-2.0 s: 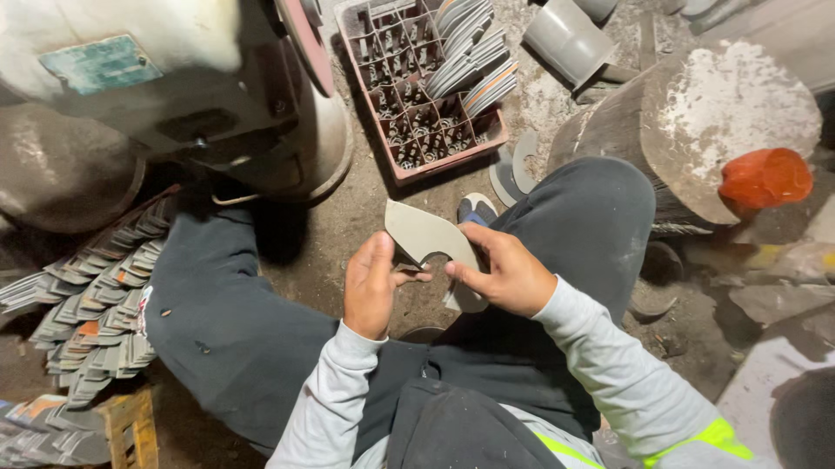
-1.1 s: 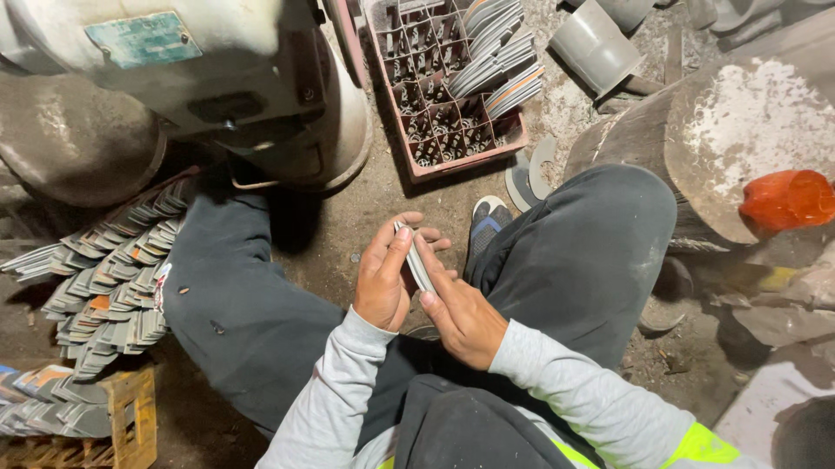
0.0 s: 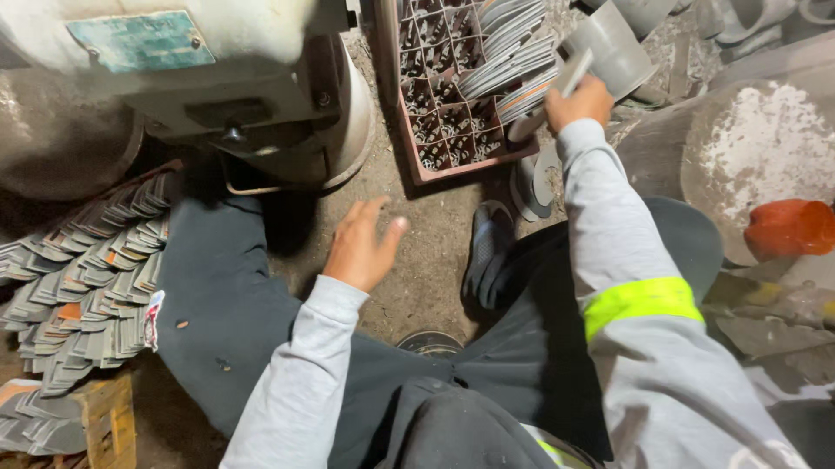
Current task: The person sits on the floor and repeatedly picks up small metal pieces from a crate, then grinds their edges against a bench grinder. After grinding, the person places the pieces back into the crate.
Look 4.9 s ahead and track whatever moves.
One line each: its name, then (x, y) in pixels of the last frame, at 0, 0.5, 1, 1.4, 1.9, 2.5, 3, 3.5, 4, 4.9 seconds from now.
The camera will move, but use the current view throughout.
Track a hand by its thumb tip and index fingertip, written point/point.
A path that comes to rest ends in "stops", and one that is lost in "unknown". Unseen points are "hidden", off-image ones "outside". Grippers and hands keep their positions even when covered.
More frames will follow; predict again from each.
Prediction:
thin stack of curved gray plates: (553, 95) (559, 107) (531, 110) (531, 110) (531, 110) (531, 110) hidden hidden hidden hidden
thick stack of curved gray plates: hidden hidden hidden hidden (228, 273) (242, 281) (239, 284) (247, 276) (245, 284) (264, 277)
left hand: (402, 220)/(387, 195) (422, 229)/(408, 203) (434, 251)/(422, 224) (156, 326)/(150, 319) (201, 262)/(227, 252) (222, 276)/(233, 268) (231, 295)/(241, 286) (223, 283)/(237, 267) (231, 294)/(242, 279) (253, 300)/(267, 277)
right hand: (554, 97)/(567, 89) (548, 106)/(553, 106) (524, 107)/(522, 117) (473, 142)/(488, 131) (435, 232)/(436, 220) (434, 234)/(435, 220) (441, 228)/(433, 221) (443, 221)/(437, 209) (437, 227)/(431, 218) (437, 232)/(432, 227)

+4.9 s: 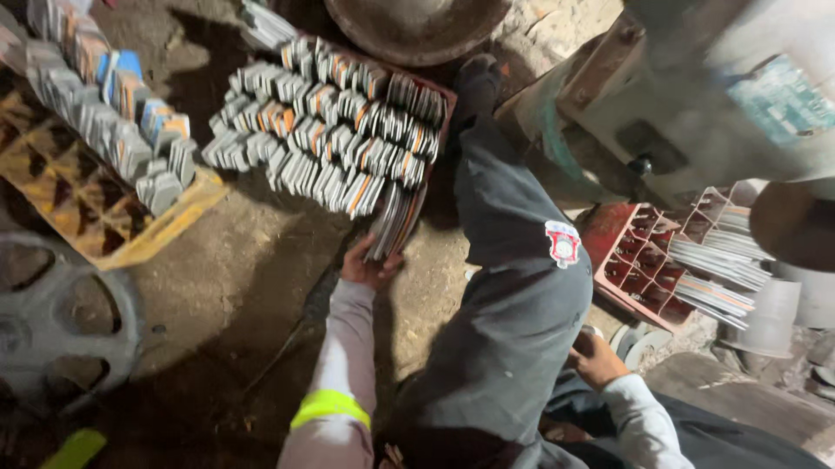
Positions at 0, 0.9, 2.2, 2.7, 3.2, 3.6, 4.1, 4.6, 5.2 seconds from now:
thick stack of curved gray plates: (390, 224) (396, 229) outside (576, 463) (580, 441) (541, 300) (511, 297) (516, 301) (518, 298)
left hand: (369, 233)/(394, 228) (380, 222)/(399, 218) outside (590, 437)/(591, 376) (619, 396)/(618, 370) (571, 308)/(560, 274) (544, 339)/(549, 304) (541, 350)/(546, 303) (546, 343)/(541, 298)
right hand: (553, 342)/(547, 331) (381, 182)/(402, 182) outside outside outside/(537, 441) (511, 333)/(539, 313) (499, 318)/(511, 308) (494, 321)/(510, 310) (490, 320)/(514, 307)

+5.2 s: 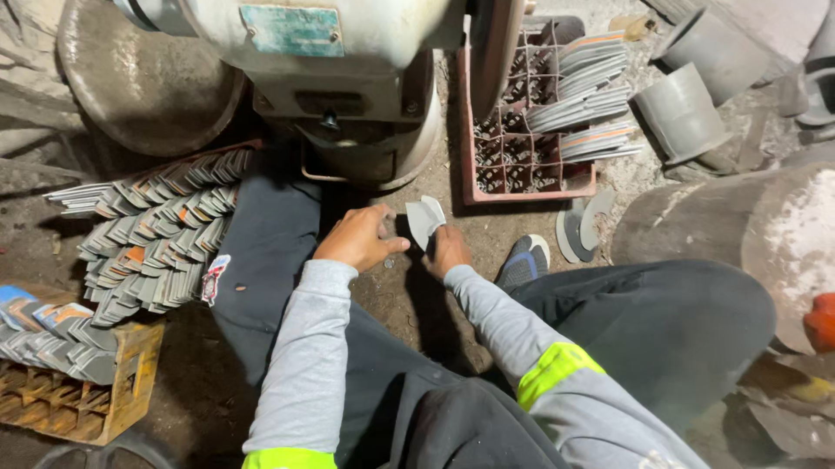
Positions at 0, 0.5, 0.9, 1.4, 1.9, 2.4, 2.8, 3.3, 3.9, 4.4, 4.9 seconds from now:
thick stack of curved gray plates: (425, 227) (450, 243) stops
curved plate with a yellow-brown stain: hidden (496, 145) (484, 131) (474, 110) (497, 156) (468, 103) (476, 148) (479, 113) (483, 171) (498, 178) (469, 133)
left hand: (405, 248)/(389, 218) (462, 225)/(458, 168) (470, 203)/(468, 160) (467, 177)/(471, 145) (455, 226)/(465, 180) (466, 159)/(464, 140) (469, 224)/(478, 185) (481, 164)/(480, 136) (491, 239)/(483, 211) (495, 233)/(484, 157) (468, 162)/(469, 141)
right hand: (425, 259)/(435, 235) (485, 189)/(488, 154) (508, 158)/(499, 108) (501, 135)/(486, 75) (517, 160)/(500, 144) (498, 106)/(483, 51) (502, 171)/(485, 129) (505, 125)/(490, 74) (508, 202)/(486, 153) (529, 167)/(515, 138) (493, 126)/(483, 71)

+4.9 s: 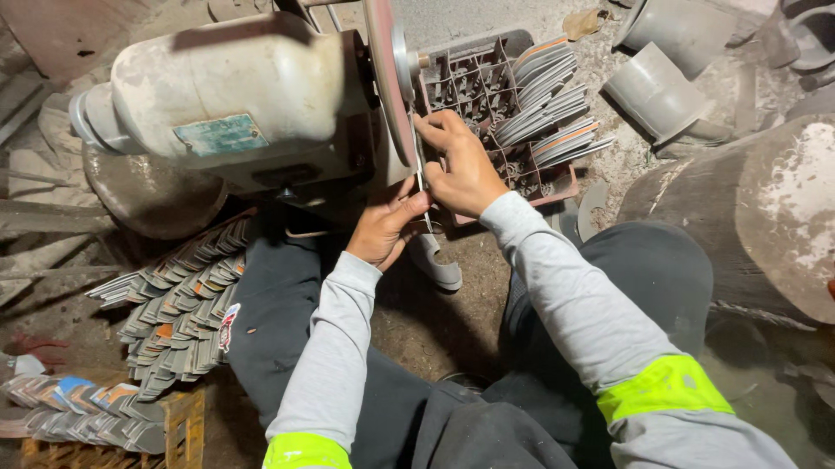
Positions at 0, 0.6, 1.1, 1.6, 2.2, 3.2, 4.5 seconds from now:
curved plate with a yellow-brown stain: (420, 173) (426, 189) (425, 190) (420, 202) (426, 185) (421, 150) (421, 242)
left hand: (422, 200)/(429, 177) (432, 249)/(406, 203) (429, 233)/(438, 200) (412, 251)/(393, 198) (427, 244)/(411, 195) (433, 194)/(431, 173) (422, 267)/(407, 235)
right hand: (437, 164)/(416, 118) (464, 202)/(435, 181) (437, 187)/(415, 154) (468, 215)/(442, 193) (466, 183)/(432, 164) (442, 157)/(420, 113) (461, 274)/(459, 250)

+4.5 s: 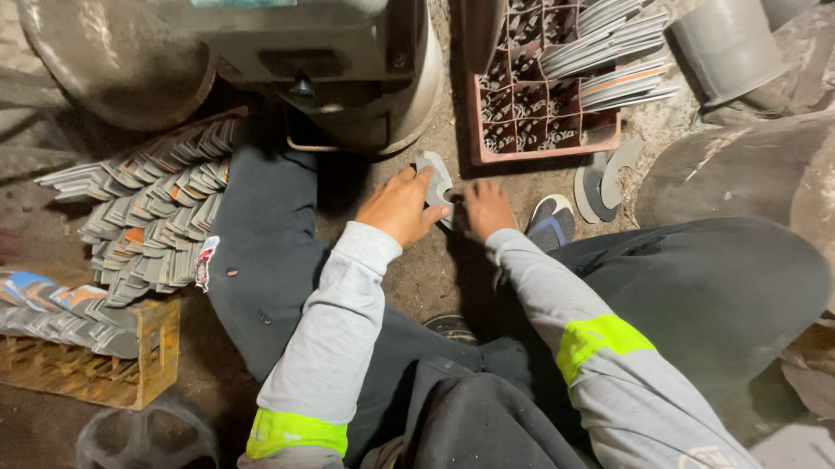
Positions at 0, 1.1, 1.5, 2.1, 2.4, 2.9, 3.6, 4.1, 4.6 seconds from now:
curved plate with a yellow-brown stain: (437, 182) (521, 229) stops
curved dark gray plate: hidden (514, 199) (495, 114) (485, 86) (481, 91) (482, 92) (493, 124) (477, 84) (481, 112)
left hand: (443, 213)/(429, 173) (488, 254)/(511, 228) (476, 167)/(474, 144) (498, 153)/(498, 129) (494, 162)/(494, 132) (487, 169)/(481, 133) (479, 200)/(467, 151) (488, 140)/(490, 132) (492, 198)/(491, 182)
right hand: (469, 222)/(470, 196) (547, 148)/(537, 141) (537, 70)/(554, 29) (513, 72)/(496, 30) (516, 103)/(491, 39) (524, 117)/(501, 51) (531, 147)/(509, 94) (507, 83)/(489, 17) (516, 151)/(489, 83)

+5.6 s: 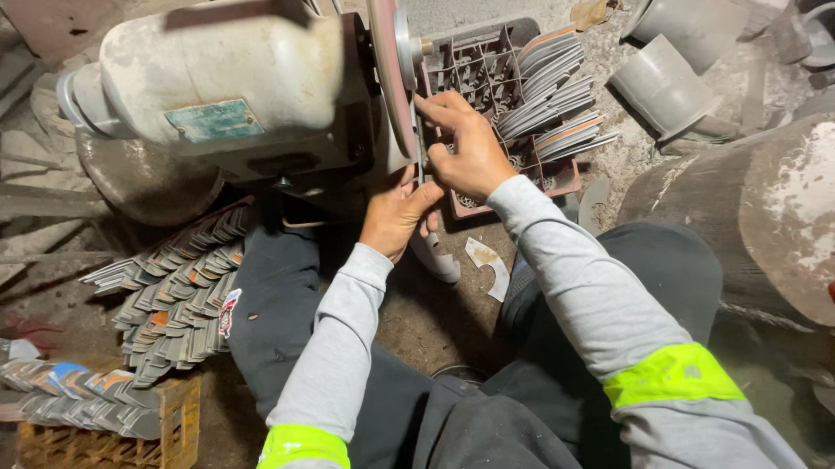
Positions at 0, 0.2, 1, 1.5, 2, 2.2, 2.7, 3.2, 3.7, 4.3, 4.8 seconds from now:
curved dark gray plate: (420, 150) (419, 156) (449, 156) (419, 167) (425, 156) (419, 137) (427, 196) (421, 152) (422, 170) (446, 219) (423, 162)
left hand: (439, 189)/(433, 167) (439, 200)/(437, 179) (450, 227)/(431, 190) (434, 225)/(433, 193) (439, 222)/(436, 190) (429, 178)/(433, 165) (439, 252)/(433, 218) (435, 197)/(435, 175) (439, 231)/(440, 204) (449, 252)/(422, 194) (422, 178)/(424, 164)
right hand: (440, 145)/(415, 98) (441, 156)/(415, 109) (455, 153)/(456, 138) (451, 175)/(417, 130) (455, 172)/(431, 133) (444, 138)/(420, 94) (464, 204)/(433, 170) (446, 157)/(425, 114) (449, 185)/(425, 144) (474, 208)/(464, 188) (443, 156)/(422, 114)

